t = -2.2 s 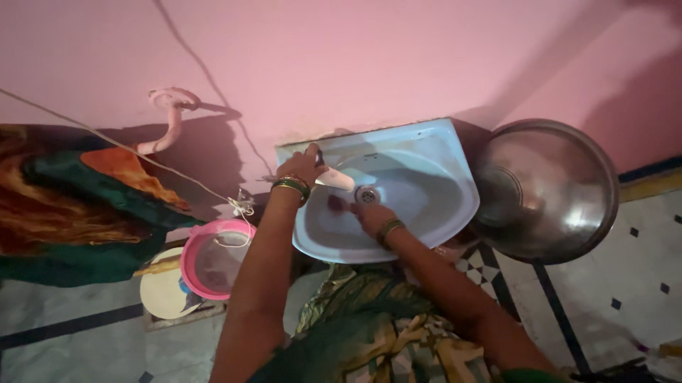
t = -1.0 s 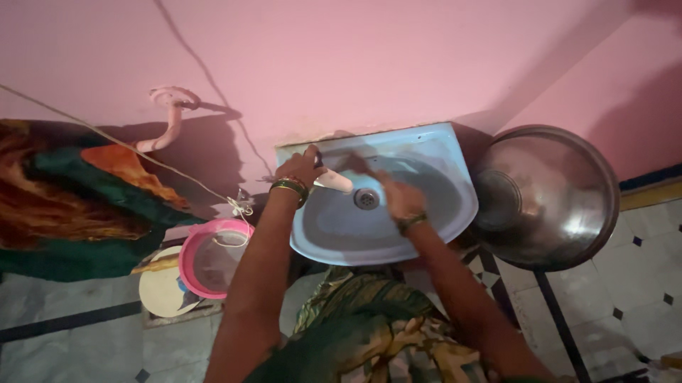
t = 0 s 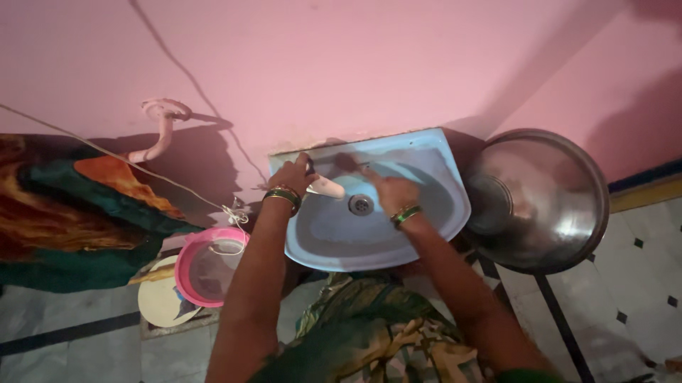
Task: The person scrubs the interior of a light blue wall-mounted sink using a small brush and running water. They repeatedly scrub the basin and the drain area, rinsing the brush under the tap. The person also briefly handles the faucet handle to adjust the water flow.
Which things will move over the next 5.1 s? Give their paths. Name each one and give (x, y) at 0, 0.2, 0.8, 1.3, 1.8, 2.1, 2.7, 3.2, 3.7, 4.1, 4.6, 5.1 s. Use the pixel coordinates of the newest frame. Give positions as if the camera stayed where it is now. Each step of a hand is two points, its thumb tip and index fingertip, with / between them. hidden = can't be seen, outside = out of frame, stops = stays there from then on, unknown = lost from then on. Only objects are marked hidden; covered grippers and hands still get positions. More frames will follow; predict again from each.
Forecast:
small dark red scrub brush: (356, 169) (413, 159) (474, 222) (322, 246) (313, 234) (405, 217) (382, 198) (394, 195) (358, 198) (359, 221) stops
left hand: (318, 176)/(305, 159) (318, 175)/(306, 161) (318, 175)/(306, 160) (318, 175)/(305, 160) (318, 174)/(306, 160) (319, 174)/(307, 160) (320, 177)/(309, 163) (321, 173)/(307, 160) (317, 170)/(295, 151) (313, 169)/(297, 145) (314, 167)/(298, 142) (308, 157)/(302, 149)
right hand: (379, 182)/(368, 171) (430, 172)/(417, 159) (487, 237)/(481, 227) (351, 253)/(335, 240) (337, 237)/(326, 231) (410, 220)/(398, 218) (392, 205)/(383, 200) (403, 203)/(394, 198) (359, 228)/(365, 217) (341, 185)/(340, 191) (340, 178)/(333, 177) (312, 170)/(298, 158)

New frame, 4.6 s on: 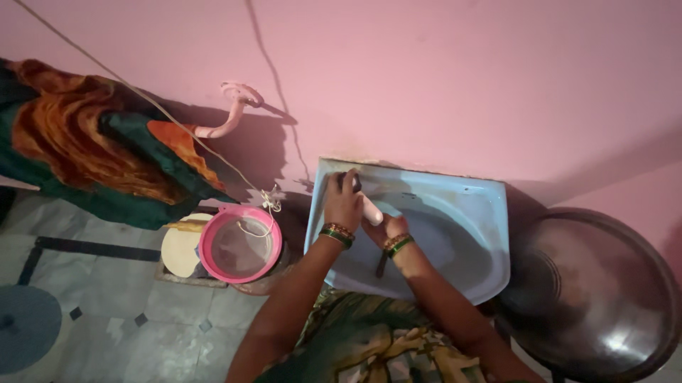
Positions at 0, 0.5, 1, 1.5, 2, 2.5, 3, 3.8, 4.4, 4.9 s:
small dark red scrub brush: (384, 257) (384, 257) (384, 257) (392, 256) (416, 236) (433, 215) (414, 218) (378, 206) (492, 243) (417, 214)
left hand: (360, 197)/(353, 169) (357, 183)/(354, 173) (357, 204)/(358, 192) (357, 210)/(357, 186) (360, 207)/(358, 191) (360, 202)/(358, 188) (359, 199)/(354, 188) (357, 202)/(355, 188) (362, 201)/(358, 190) (364, 203)/(361, 190)
right hand: (380, 208)/(374, 205) (357, 201)/(347, 185) (367, 236)/(367, 227) (389, 273)/(393, 267) (421, 257)/(420, 235) (444, 240)/(440, 223) (428, 238)/(427, 223) (389, 228)/(388, 216) (495, 266)/(501, 249) (421, 233)/(423, 222)

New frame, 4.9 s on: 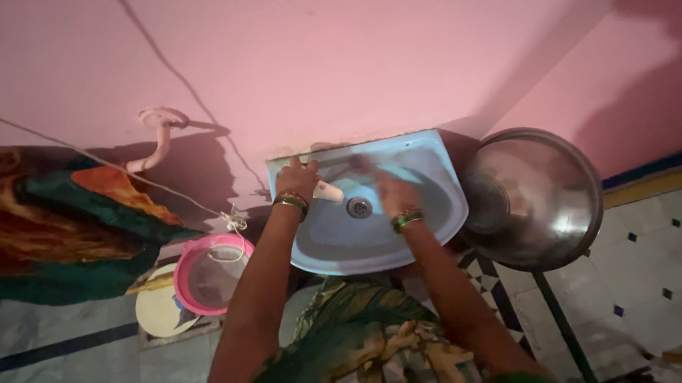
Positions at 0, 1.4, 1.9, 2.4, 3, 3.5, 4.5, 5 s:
small dark red scrub brush: (369, 170) (317, 227) (421, 217) (342, 213) (350, 225) (375, 204) stops
left hand: (317, 176)/(311, 166) (324, 178)/(322, 169) (313, 178)/(318, 168) (316, 178)/(317, 169) (321, 178)/(317, 168) (322, 176)/(318, 167) (320, 204)/(315, 206) (321, 198)/(329, 199)
right hand: (379, 185)/(377, 176) (332, 240)/(323, 225) (414, 218)/(414, 217) (360, 216)/(351, 210) (364, 231)/(358, 229) (333, 197)/(333, 197) (385, 152)/(387, 158) (329, 190)/(326, 197)

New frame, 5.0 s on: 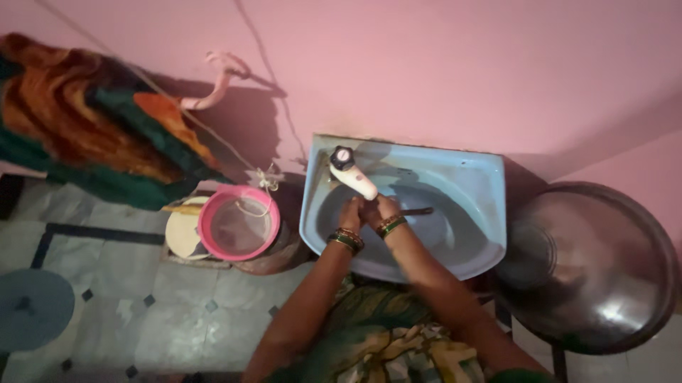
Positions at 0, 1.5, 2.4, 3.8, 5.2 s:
small dark red scrub brush: (407, 213) (407, 213) (407, 213) (386, 218) (402, 220)
left hand: (356, 193)/(364, 196) (377, 213)/(372, 211) (382, 187)/(385, 194) (362, 166)/(361, 154) (356, 164)/(356, 155)
right hand: (366, 188)/(361, 194) (374, 198)/(364, 200) (468, 174)/(468, 166) (405, 225)/(397, 220) (400, 228)/(401, 228)

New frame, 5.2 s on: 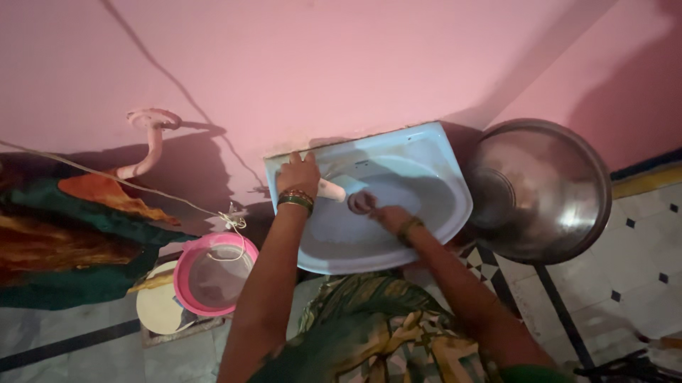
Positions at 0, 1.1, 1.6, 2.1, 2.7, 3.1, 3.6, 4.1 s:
small dark red scrub brush: (370, 209) (333, 175) (462, 185) (363, 260) (382, 227) (345, 213) (342, 212) (404, 209)
left hand: (310, 171)/(307, 163) (316, 168)/(307, 163) (318, 165)/(310, 164) (328, 173)/(319, 161) (331, 173)/(328, 161) (329, 174)/(324, 164) (324, 173)/(320, 162) (317, 173)/(315, 162)
right hand: (370, 216)/(372, 216) (360, 191)/(349, 173) (476, 203)/(474, 189) (390, 272)/(378, 253) (385, 224)/(380, 222) (359, 215)/(353, 213) (354, 216)/(352, 213) (400, 210)/(395, 211)

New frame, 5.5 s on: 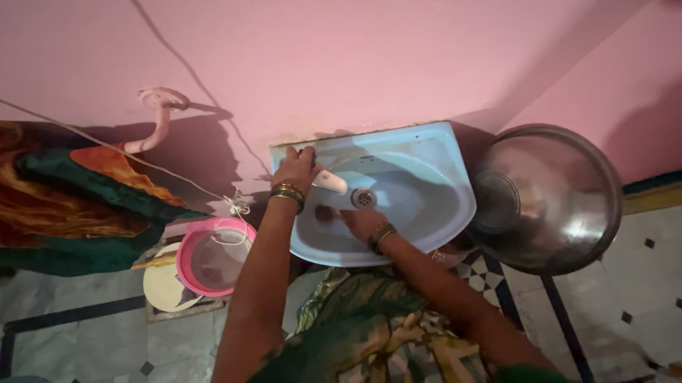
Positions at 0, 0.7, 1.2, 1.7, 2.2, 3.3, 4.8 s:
small dark red scrub brush: (335, 215) (336, 223) (367, 217) (399, 190) (389, 200) (360, 197) (347, 147)
right hand: (349, 216)/(346, 215) (352, 226)/(344, 223) (377, 217)/(369, 212) (401, 195)/(399, 192) (390, 204)/(387, 204) (372, 204)/(360, 191) (365, 166)/(365, 163)

